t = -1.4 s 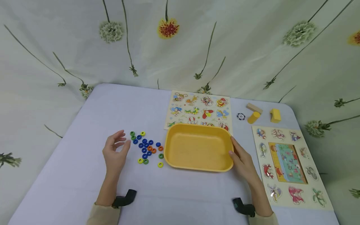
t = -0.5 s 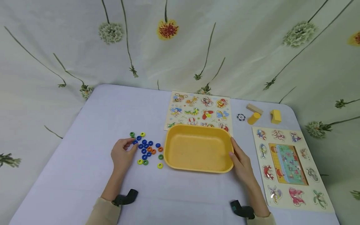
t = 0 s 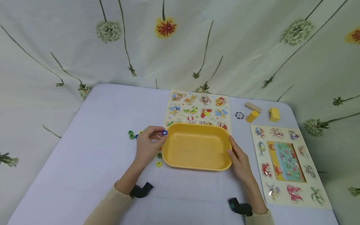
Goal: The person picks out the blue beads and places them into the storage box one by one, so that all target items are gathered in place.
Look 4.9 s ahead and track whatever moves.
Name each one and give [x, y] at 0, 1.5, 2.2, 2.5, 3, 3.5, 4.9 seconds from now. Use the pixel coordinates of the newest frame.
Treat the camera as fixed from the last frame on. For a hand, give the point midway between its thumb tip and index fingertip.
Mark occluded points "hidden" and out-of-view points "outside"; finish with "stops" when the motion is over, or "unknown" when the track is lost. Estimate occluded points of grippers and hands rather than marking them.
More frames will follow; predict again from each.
blue ring bead: [164, 133] [219, 151] stops
blue ring bead: [139, 145] [139, 145] [139, 145] [139, 145] [139, 145] [162, 133] [216, 147]
left hand: [159, 132] [202, 144] [126, 137] [131, 141] [132, 144] [156, 133] [209, 145]

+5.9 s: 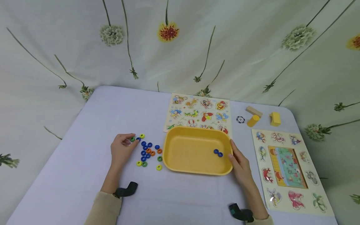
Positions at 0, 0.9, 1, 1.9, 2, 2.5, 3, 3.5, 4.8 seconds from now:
blue ring bead: [138, 139] [164, 130] [179, 133] [213, 150] stops
blue ring bead: [143, 143] [143, 143] [143, 143] [143, 143] [143, 143] [143, 143] [144, 143] [147, 135] [211, 151]
left hand: [130, 137] [158, 130] [174, 133] [206, 149] [205, 147] [140, 133] [136, 141] [142, 136] [204, 152]

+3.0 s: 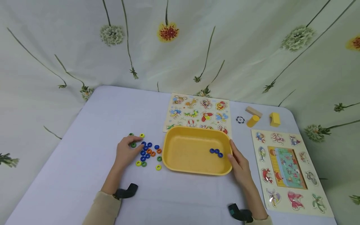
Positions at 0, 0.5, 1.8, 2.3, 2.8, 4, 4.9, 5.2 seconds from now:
blue ring bead: [143, 143] [147, 135] [210, 151] stops
blue ring bead: [143, 153] [143, 153] [143, 153] [143, 153] [143, 153] [174, 140] [209, 149] [208, 149]
left hand: [136, 141] [141, 136] [203, 152] [184, 147] [133, 143] [168, 140] [201, 148] [201, 148]

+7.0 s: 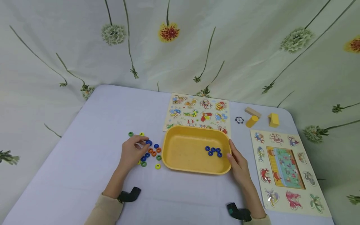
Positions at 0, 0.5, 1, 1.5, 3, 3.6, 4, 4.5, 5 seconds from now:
blue ring bead: [147, 142] [194, 142] [206, 149] stops
blue ring bead: [150, 143] [150, 143] [150, 143] [150, 143] [150, 142] [182, 135] [202, 140] [204, 145] [204, 147]
left hand: [143, 141] [188, 143] [200, 150] [200, 150] [144, 141] [176, 136] [195, 141] [198, 146] [196, 147]

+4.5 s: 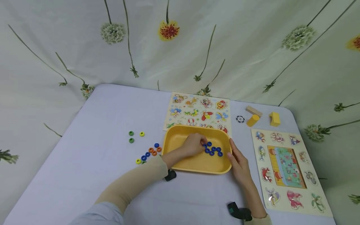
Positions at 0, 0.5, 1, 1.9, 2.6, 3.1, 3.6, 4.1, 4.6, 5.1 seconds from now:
blue ring bead: [156, 145] [156, 145] [156, 145] [156, 144] [192, 137] [201, 147] stops
left hand: [198, 145] [196, 147] [148, 136] [150, 143] [186, 139] [194, 147] [192, 150] [140, 148] [144, 152] [143, 152]

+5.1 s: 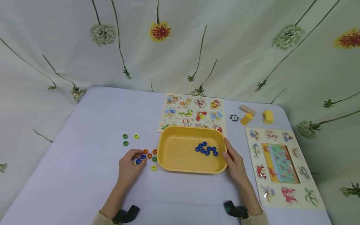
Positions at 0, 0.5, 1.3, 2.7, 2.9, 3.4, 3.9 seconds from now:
blue ring bead: [143, 157] [161, 143] [195, 143] [196, 147] stops
blue ring bead: [138, 161] [138, 161] [138, 161] [138, 161] [138, 161] [140, 161] [154, 139]
left hand: [138, 154] [156, 143] [189, 144] [129, 155] [130, 158] [133, 160] [148, 139]

